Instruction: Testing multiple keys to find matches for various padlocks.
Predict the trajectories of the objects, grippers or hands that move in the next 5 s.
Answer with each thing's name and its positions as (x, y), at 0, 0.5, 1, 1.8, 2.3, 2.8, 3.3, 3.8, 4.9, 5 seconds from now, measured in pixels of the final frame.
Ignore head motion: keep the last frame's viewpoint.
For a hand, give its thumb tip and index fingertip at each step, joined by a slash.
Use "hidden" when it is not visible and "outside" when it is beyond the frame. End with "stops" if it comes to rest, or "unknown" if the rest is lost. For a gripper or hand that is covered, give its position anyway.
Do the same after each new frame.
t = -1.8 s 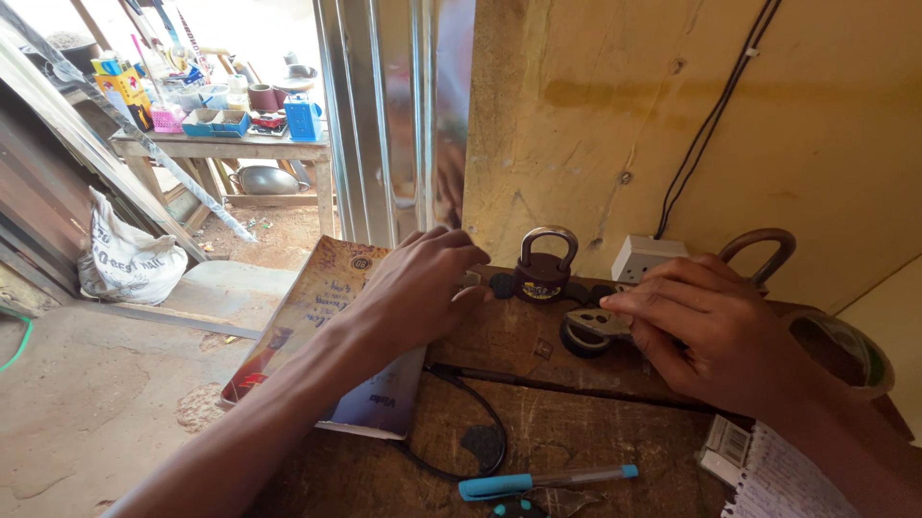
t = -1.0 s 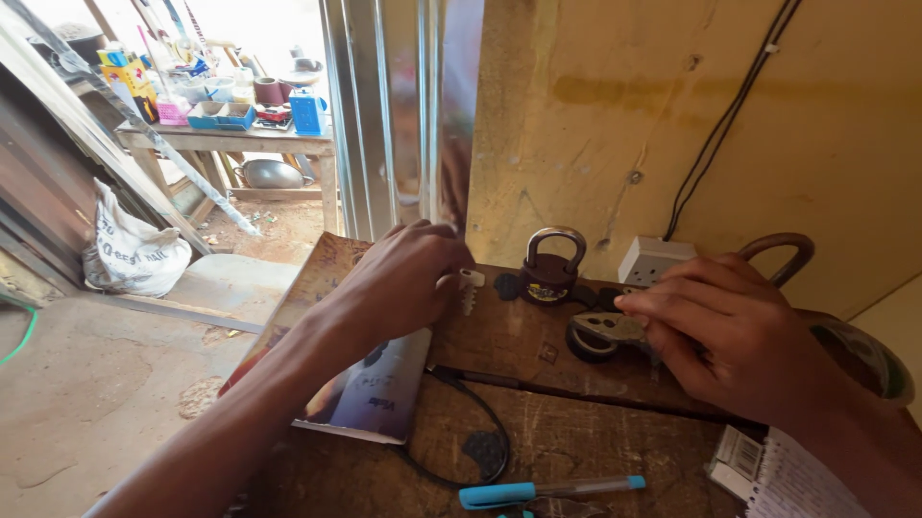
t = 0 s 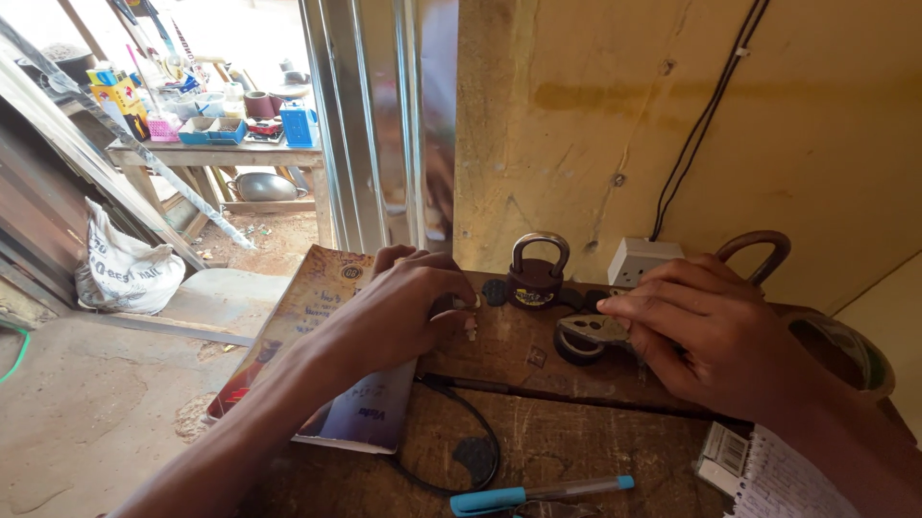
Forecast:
flat black plastic key head: (474, 458) (474, 458) (474, 458) (474, 458) (474, 458) (474, 458) (474, 458) (474, 458) (527, 349) (533, 339)
left hand: (469, 326)/(467, 311) (476, 339)/(473, 307) (487, 339)/(481, 301) (492, 337)/(484, 271) (487, 316)/(479, 249) (477, 288)/(475, 241) (490, 289)/(491, 249) (483, 396)/(499, 387) (508, 390)/(513, 381) (520, 356)/(534, 344)
right hand: (634, 328)/(612, 310) (635, 329)/(610, 309) (633, 331)/(611, 310) (634, 332)/(613, 313) (637, 326)/(614, 307) (670, 275)/(664, 256) (672, 281)/(665, 259) (643, 301)/(636, 272) (637, 309)/(624, 287) (625, 323)/(612, 296)

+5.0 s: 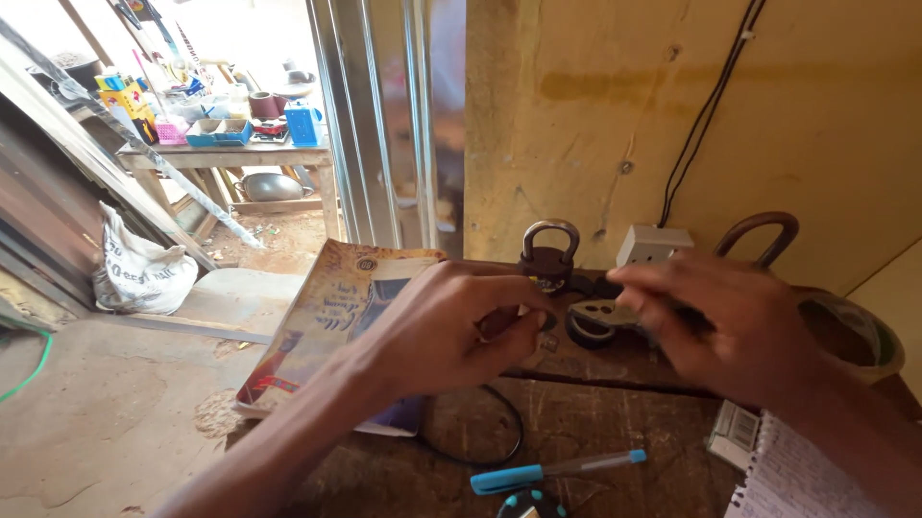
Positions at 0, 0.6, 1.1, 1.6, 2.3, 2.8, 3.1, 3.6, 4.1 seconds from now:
flat black plastic key head: (545, 319) (589, 305) (596, 298) (598, 296) (551, 317) (545, 339) stops
left hand: (532, 336)/(546, 324) (575, 320)/(571, 308) (570, 315)/(579, 279) (584, 328)/(589, 282) (545, 332)/(560, 310) (516, 344)/(548, 327) (537, 355)/(549, 339) (529, 354)/(551, 333) (525, 349)/(560, 331)
right hand: (634, 304)/(621, 279) (613, 324)/(605, 297) (627, 309)/(617, 277) (621, 320)/(617, 290) (634, 308)/(621, 286) (633, 305)/(628, 281) (639, 300)/(631, 278) stops

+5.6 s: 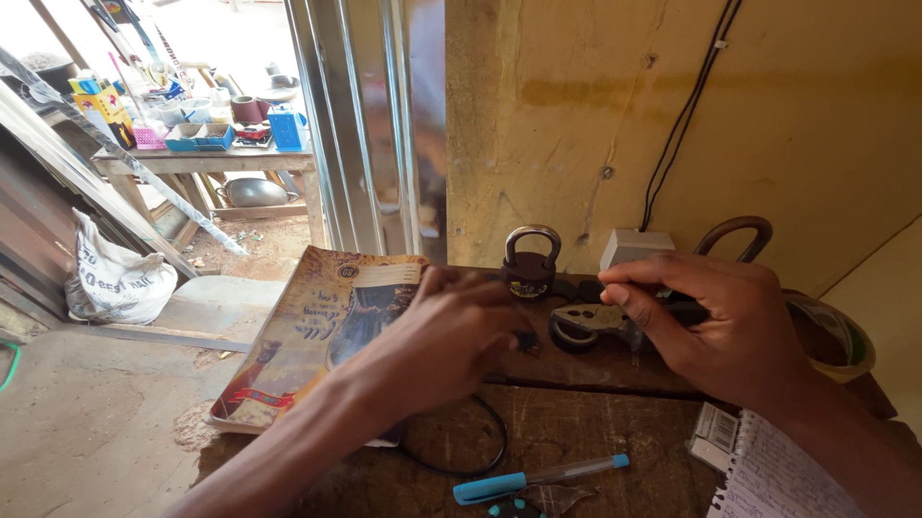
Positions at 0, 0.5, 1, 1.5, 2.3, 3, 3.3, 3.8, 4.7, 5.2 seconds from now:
left hand: (502, 345)/(533, 328) (514, 362)/(537, 340) (482, 321)/(515, 298) (449, 317)/(472, 301) (472, 318)/(472, 275) (472, 318)/(477, 266) (469, 318)/(487, 254) (467, 308)/(479, 248) (459, 313)/(479, 262) (464, 314)/(479, 266)

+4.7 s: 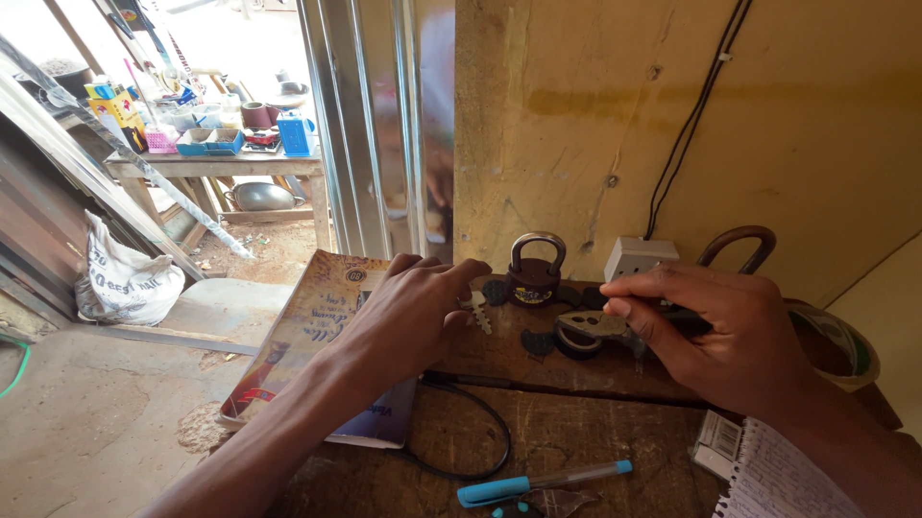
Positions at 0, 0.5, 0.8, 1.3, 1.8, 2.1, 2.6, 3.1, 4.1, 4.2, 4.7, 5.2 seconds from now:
left hand: (465, 319)/(485, 269) (469, 320)/(485, 273) (470, 320)/(486, 270) (471, 315)/(486, 271) (471, 321)/(490, 272) (471, 324)/(496, 273) (471, 324)/(500, 267) (478, 321)/(500, 257) (457, 318)/(475, 257) stops

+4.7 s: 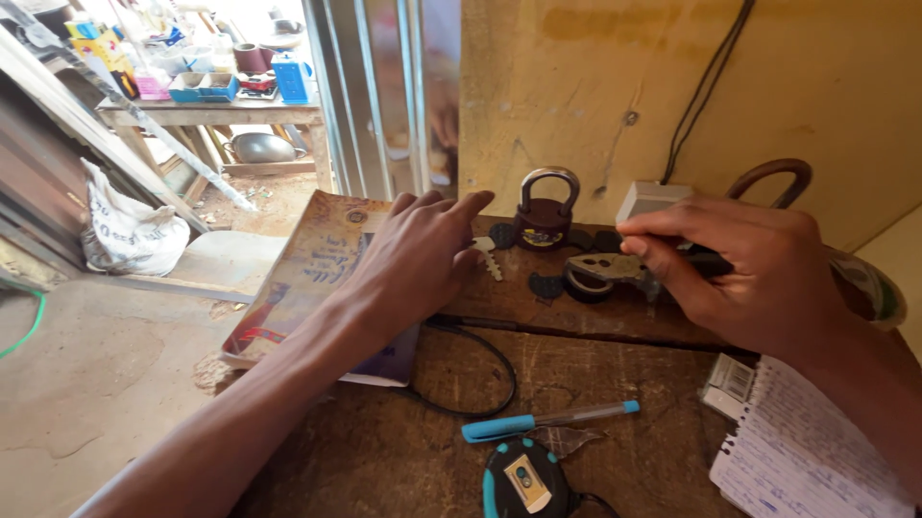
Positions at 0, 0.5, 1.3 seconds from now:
left hand: (471, 253)/(486, 191) (481, 244)/(487, 189) (516, 232)/(523, 217)
right hand: (643, 247)/(630, 227) (639, 248)/(632, 228) (693, 196)/(685, 192)

